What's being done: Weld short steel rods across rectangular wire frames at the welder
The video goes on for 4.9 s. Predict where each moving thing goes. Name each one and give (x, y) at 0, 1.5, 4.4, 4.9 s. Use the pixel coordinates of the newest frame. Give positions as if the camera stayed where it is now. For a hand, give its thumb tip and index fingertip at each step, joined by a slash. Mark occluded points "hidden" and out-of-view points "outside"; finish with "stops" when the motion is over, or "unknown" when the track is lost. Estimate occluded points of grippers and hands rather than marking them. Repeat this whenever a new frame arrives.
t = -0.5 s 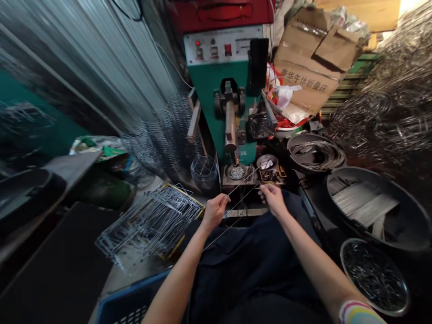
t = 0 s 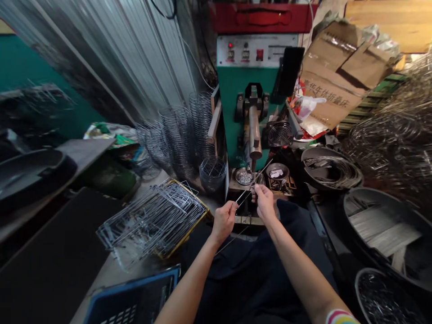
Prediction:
rectangular wire frame: (236, 214) (236, 209) (246, 218) (247, 220)
left hand: (236, 204)/(239, 210) (237, 192)/(239, 199) (238, 210)/(237, 211) (234, 210)/(230, 212)
right hand: (255, 185)/(255, 190) (256, 175)/(257, 182) (360, 225)/(367, 231) (356, 222)/(356, 224)

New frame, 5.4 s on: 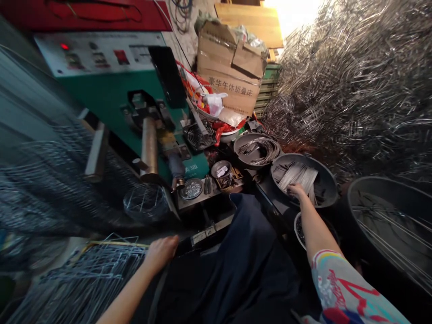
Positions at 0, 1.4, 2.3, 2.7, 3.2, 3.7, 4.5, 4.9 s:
rectangular wire frame: (189, 236) (198, 278) (207, 257) (208, 257) (208, 258) (207, 257) (205, 257) (200, 253)
short steel rod: hidden (278, 193) (199, 251) (201, 251) (221, 235) (182, 264) (202, 254) (197, 249)
left hand: (174, 243)/(176, 247) outside outside outside outside outside outside outside
right hand: (285, 184)/(286, 185) (280, 197)/(281, 188) (233, 305)/(210, 289) (232, 306)/(212, 288) (236, 285)/(224, 264) (225, 321)/(203, 303) (233, 307)/(211, 289) (232, 301)/(208, 288)

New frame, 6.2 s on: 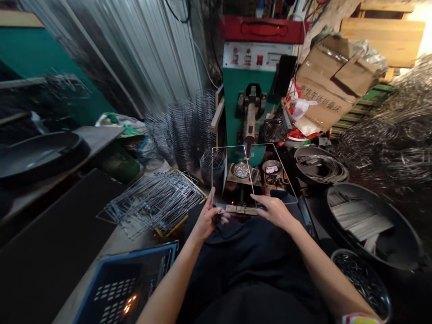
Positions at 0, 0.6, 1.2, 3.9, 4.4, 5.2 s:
rectangular wire frame: (250, 176) (242, 144) (241, 141) (247, 185) (252, 179) (241, 168)
short steel rod: (250, 176) (241, 143) (239, 140) (256, 190) (252, 179) (241, 168)
left hand: (222, 209)/(212, 192) (219, 165)/(212, 155) (220, 162)/(212, 153) (237, 183)/(236, 184) (243, 175)/(242, 181) (231, 175)/(234, 180)
right hand: (256, 209)/(250, 196) (251, 162)/(252, 153) (251, 158)/(253, 151) (362, 267)/(357, 262) (328, 208)/(329, 215) (247, 164)/(246, 169)

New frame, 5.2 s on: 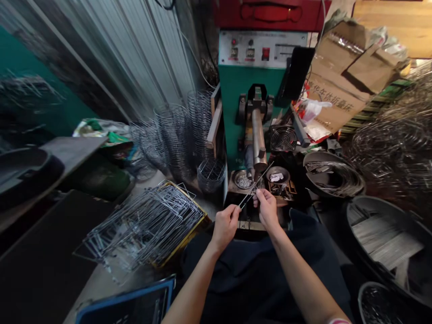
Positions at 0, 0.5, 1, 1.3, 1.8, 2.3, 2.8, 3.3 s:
rectangular wire frame: (250, 194) (252, 190) (251, 190) (251, 190) (255, 186) (254, 193) (108, 252) (129, 237)
short steel rod: (250, 194) (252, 190) (251, 190) (251, 190) (255, 186) hidden hidden hidden
left hand: (239, 207)/(242, 212) (241, 207)/(245, 212) (239, 204)/(242, 209) (239, 203)/(242, 209) (243, 194)/(245, 201) (242, 201)/(244, 208) (76, 269)/(89, 263) (104, 264)/(108, 265)
right hand: (257, 190)/(256, 195) (258, 188)/(259, 193) (257, 186)/(257, 191) (258, 186)/(257, 191) (262, 181)/(261, 187) (254, 213)/(255, 217) (232, 267)/(234, 267) (230, 278)/(233, 275)

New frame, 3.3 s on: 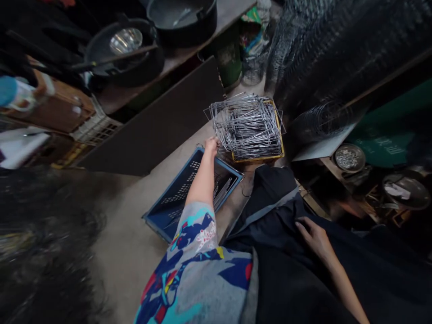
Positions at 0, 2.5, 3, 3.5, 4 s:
left hand: (220, 132)/(221, 134) (211, 213)/(208, 210) (209, 211)/(205, 208) (211, 211)/(206, 207) (204, 206)/(203, 207)

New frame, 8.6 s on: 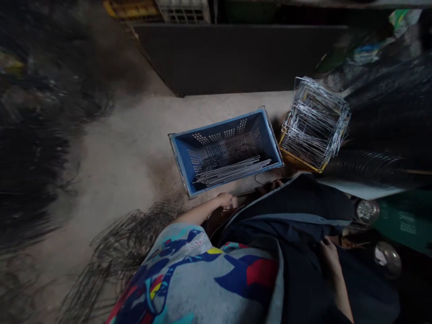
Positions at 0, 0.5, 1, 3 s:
left hand: (236, 203)/(233, 202) (272, 180)/(270, 177) (286, 174)/(284, 174) unknown
right hand: (313, 239)/(316, 238) (316, 234)/(313, 235) (315, 230)/(311, 229) (313, 137)/(309, 141)

